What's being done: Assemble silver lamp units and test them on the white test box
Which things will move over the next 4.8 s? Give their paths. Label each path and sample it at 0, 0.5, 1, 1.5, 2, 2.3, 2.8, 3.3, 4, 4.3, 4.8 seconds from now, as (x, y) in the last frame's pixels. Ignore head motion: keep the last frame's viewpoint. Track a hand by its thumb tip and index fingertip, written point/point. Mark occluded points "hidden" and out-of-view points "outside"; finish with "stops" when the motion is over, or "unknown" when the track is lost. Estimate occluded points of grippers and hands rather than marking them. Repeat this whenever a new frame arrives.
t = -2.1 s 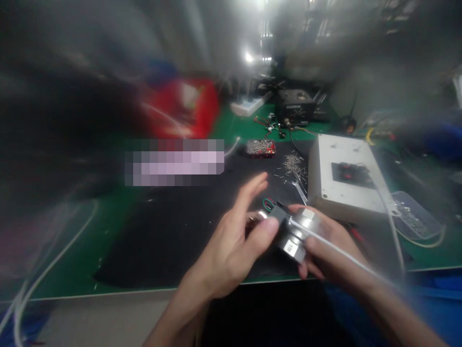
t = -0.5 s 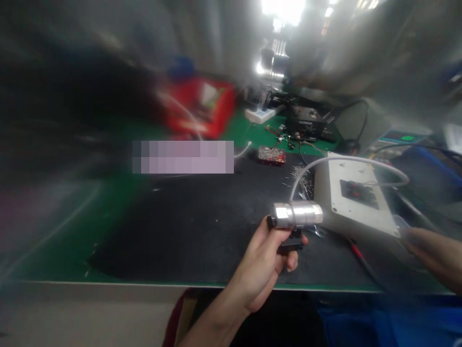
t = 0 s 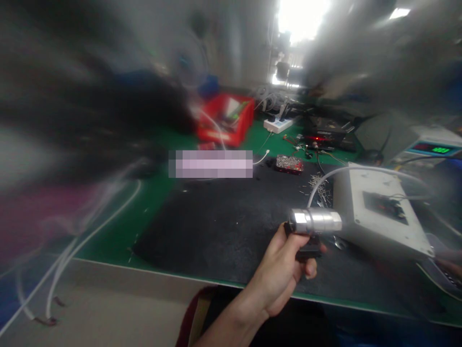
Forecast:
silver lamp unit with black housing and white cable: (311, 228) (307, 223) (307, 223) (310, 225) (313, 226) (312, 226) (312, 227) (313, 228) (315, 230) (316, 231) (318, 239)
left hand: (309, 231)/(312, 228) (307, 231)/(310, 229) (305, 229)/(311, 228) (308, 231)/(310, 225) (309, 235)/(307, 227) (307, 234)/(305, 224) (306, 232)/(309, 226) (309, 235)/(308, 228) (309, 236)/(311, 228) (309, 238)/(310, 230) (320, 255)/(307, 230)

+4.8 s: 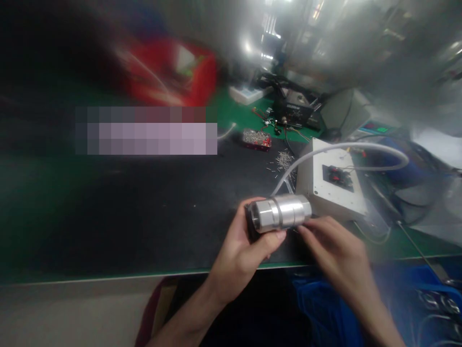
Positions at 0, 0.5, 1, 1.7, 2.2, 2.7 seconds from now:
silver lamp unit with black housing and white cable: (279, 215) (302, 262) (309, 276) (310, 278) (302, 277) (291, 270)
left hand: (280, 230)/(270, 207) (304, 299)/(292, 225) (309, 312)/(296, 233) (307, 307)/(296, 234) (297, 284)/(291, 229) (285, 229)/(285, 226)
right hand: (302, 232)/(299, 227) (324, 227)/(323, 231) (319, 251)/(320, 253) (311, 249)/(312, 251) (351, 225)/(351, 223) (367, 221)/(365, 220)

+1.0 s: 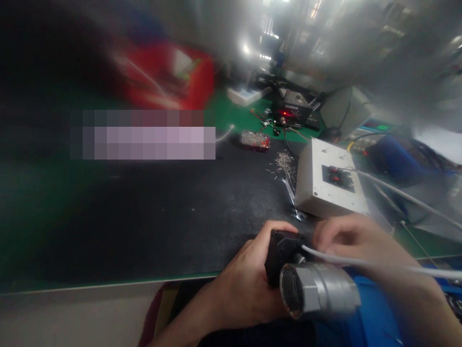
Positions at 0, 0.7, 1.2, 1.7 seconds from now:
silver lamp unit with black housing and white cable: (310, 281) (311, 283) (303, 282) (292, 275)
left hand: (310, 319)/(296, 236) (309, 314)/(296, 237) (298, 289)/(291, 232) (286, 232)/(286, 229)
right hand: (320, 255)/(322, 257) (312, 253)/(313, 255) (353, 227)/(353, 225) (370, 222)/(368, 221)

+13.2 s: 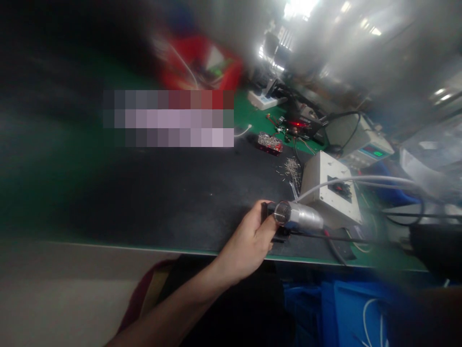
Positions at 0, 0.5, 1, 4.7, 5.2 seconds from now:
silver lamp unit with black housing and white cable: (292, 219) (290, 215) (283, 211) hidden (252, 213)
left hand: (282, 212)/(283, 212) (278, 207)/(282, 208) (276, 203)/(275, 198) unknown

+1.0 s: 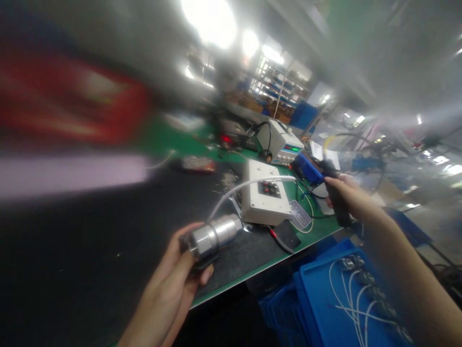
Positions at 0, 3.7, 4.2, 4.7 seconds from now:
silver lamp unit with black housing and white cable: (212, 240) hidden (187, 254) (190, 252)
right hand: (327, 180)/(330, 182) (256, 167)/(259, 168) stops

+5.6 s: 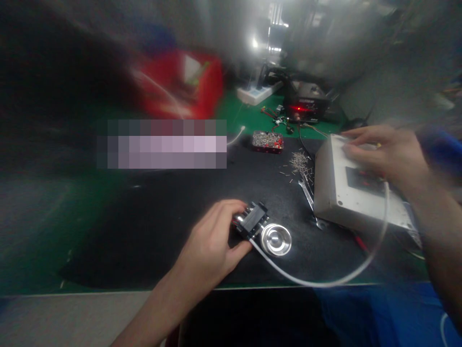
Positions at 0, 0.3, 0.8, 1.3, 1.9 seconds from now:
left hand: (246, 233)/(247, 213) (247, 232)/(247, 213) (246, 233)/(248, 213) (246, 231)/(244, 208) (357, 244)/(375, 216)
right hand: (346, 149)/(348, 146) (345, 147)/(345, 143) (346, 143)/(342, 138) (425, 118)/(403, 124) (365, 230)/(357, 235)

